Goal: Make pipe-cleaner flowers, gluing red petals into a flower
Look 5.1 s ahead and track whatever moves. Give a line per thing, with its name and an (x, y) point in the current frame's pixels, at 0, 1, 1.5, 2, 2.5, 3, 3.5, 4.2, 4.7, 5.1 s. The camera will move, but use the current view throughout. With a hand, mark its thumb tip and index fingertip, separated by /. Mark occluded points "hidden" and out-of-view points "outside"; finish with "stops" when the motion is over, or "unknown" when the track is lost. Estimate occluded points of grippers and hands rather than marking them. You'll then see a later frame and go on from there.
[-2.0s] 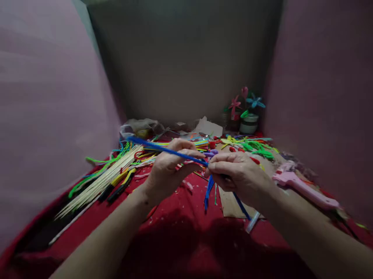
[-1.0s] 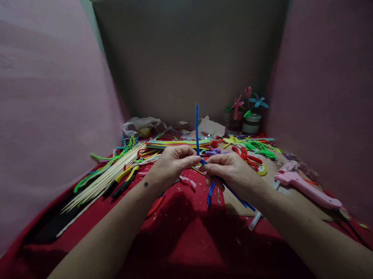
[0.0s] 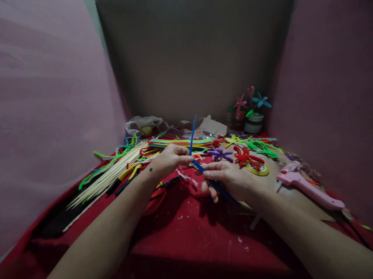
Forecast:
bunch of long blue pipe cleaners: (196, 164) (202, 170) (202, 170) (203, 170) (202, 169) (205, 171) (204, 171) (204, 171) (205, 171) (205, 167)
left hand: (196, 160)/(188, 165) (204, 171)/(202, 174) (205, 171)/(201, 178) (206, 172)/(202, 177) (205, 171)/(201, 176) (204, 175)/(202, 180) (205, 173)/(201, 178) (204, 173)/(202, 176) (205, 175)/(205, 179) (205, 169)/(202, 171)
right hand: (203, 176)/(202, 179) (204, 174)/(204, 182) (205, 175)/(204, 183) (205, 176)/(204, 183) (205, 174)/(206, 185) (210, 178)/(212, 189) (207, 176)/(205, 183) (207, 175)/(203, 180) (207, 177)/(207, 180) (205, 169)/(206, 173)

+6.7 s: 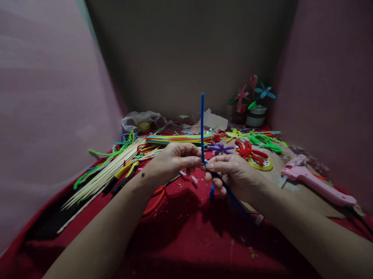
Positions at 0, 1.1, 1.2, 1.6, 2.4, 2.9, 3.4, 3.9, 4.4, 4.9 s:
bunch of long blue pipe cleaners: (205, 164) (204, 163) (205, 163) (204, 163) (203, 162) (199, 177) (202, 166) (200, 172) (204, 164) (205, 165)
left hand: (203, 162)/(205, 165) (208, 162)/(202, 166) (209, 161)/(203, 166) (205, 163)/(201, 165) (202, 161)/(201, 161) (204, 166)/(198, 168) (202, 158)/(198, 160) (205, 159)/(200, 161) (205, 163)/(202, 167) (208, 167)/(206, 169)
right hand: (207, 168)/(209, 168) (205, 167)/(211, 172) (205, 167)/(211, 172) (206, 168)/(210, 171) (204, 165)/(208, 168) (201, 183)/(205, 187) (205, 169)/(211, 173) (202, 175)/(207, 179) (206, 167)/(212, 172) (206, 168)/(209, 173)

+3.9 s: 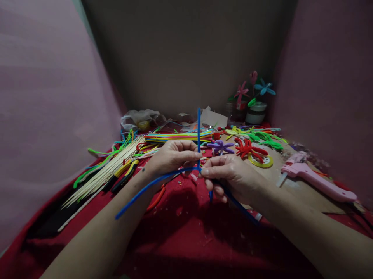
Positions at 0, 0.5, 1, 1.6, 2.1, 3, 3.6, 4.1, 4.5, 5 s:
bunch of long blue pipe cleaners: (199, 169) (203, 162) (204, 163) (204, 162) (204, 160) (205, 173) (208, 180) (212, 186) stops
left hand: (203, 156)/(198, 159) (204, 160)/(201, 164) (207, 164)/(205, 166) (204, 162)/(201, 167) (206, 162)/(199, 167) (202, 171)/(200, 175) (205, 164)/(203, 166) (204, 156)/(208, 157) (210, 161)/(210, 162) (207, 155)/(204, 160)
right hand: (201, 173)/(206, 176) (205, 164)/(211, 169) (205, 166)/(208, 170) (204, 166)/(208, 172) (204, 163)/(208, 170) (208, 164)/(205, 169) (206, 165)/(208, 177) (208, 159)/(212, 165) (207, 158)/(209, 161) (206, 160)/(208, 167)

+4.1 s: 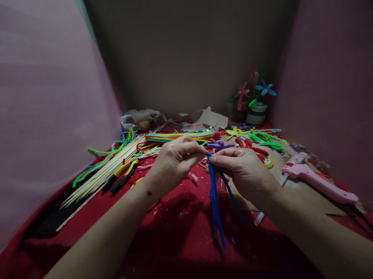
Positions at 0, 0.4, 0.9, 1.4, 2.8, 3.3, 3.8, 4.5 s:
bunch of long blue pipe cleaners: (213, 186) (211, 186) (212, 185) (211, 180) (205, 163) (205, 161) stops
left hand: (205, 156)/(209, 157) (212, 161)/(211, 162) (209, 155)/(206, 160) (208, 151)/(204, 154) (202, 145)/(198, 153) (202, 145)/(198, 157) (201, 147)/(194, 157) (198, 143)/(192, 156)
right hand: (210, 159)/(213, 165) (208, 158)/(211, 161) (207, 160)/(209, 167) (207, 161)/(199, 165) (201, 166)/(200, 177) (204, 163)/(205, 169) (204, 166)/(199, 172) (204, 168)/(203, 174)

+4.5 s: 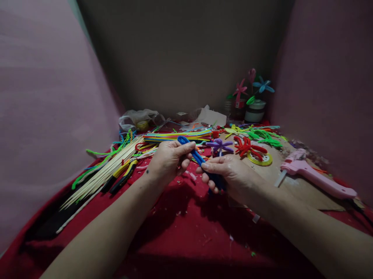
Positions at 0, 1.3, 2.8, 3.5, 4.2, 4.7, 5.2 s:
bunch of long blue pipe cleaners: (199, 160) (208, 165) (201, 159) (199, 162) (201, 158) (200, 156) (196, 160)
left hand: (195, 142)/(190, 156) (209, 170)/(214, 173) (191, 140)/(184, 147) (192, 146)/(187, 151) (189, 140)/(186, 144) (204, 149)/(194, 160) (188, 141)/(184, 153)
right hand: (201, 167)/(200, 173) (208, 171)/(213, 178) (205, 170)/(211, 179) (203, 171)/(207, 180) (203, 167)/(205, 175) (203, 166)/(206, 178) (200, 172)/(205, 183)

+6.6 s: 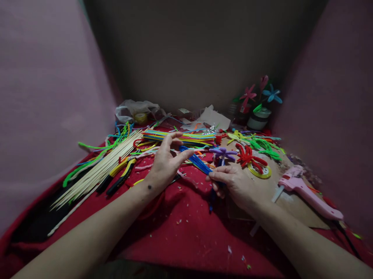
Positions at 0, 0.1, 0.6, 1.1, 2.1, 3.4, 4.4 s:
bunch of long blue pipe cleaners: (200, 164) (202, 167) (207, 178) (207, 169) (205, 173) (208, 176) (195, 156)
left hand: (193, 152)/(190, 143) (200, 162)/(203, 149) (203, 178)/(203, 182) (202, 172)/(204, 178) (201, 176)/(202, 182) (203, 179)/(203, 186) (208, 171)/(206, 179)
right hand: (209, 176)/(213, 184) (210, 177)/(213, 184) (208, 180)/(217, 190) (213, 166)/(214, 174) (211, 180)/(205, 183) (213, 175)/(210, 178) (207, 179)/(206, 186)

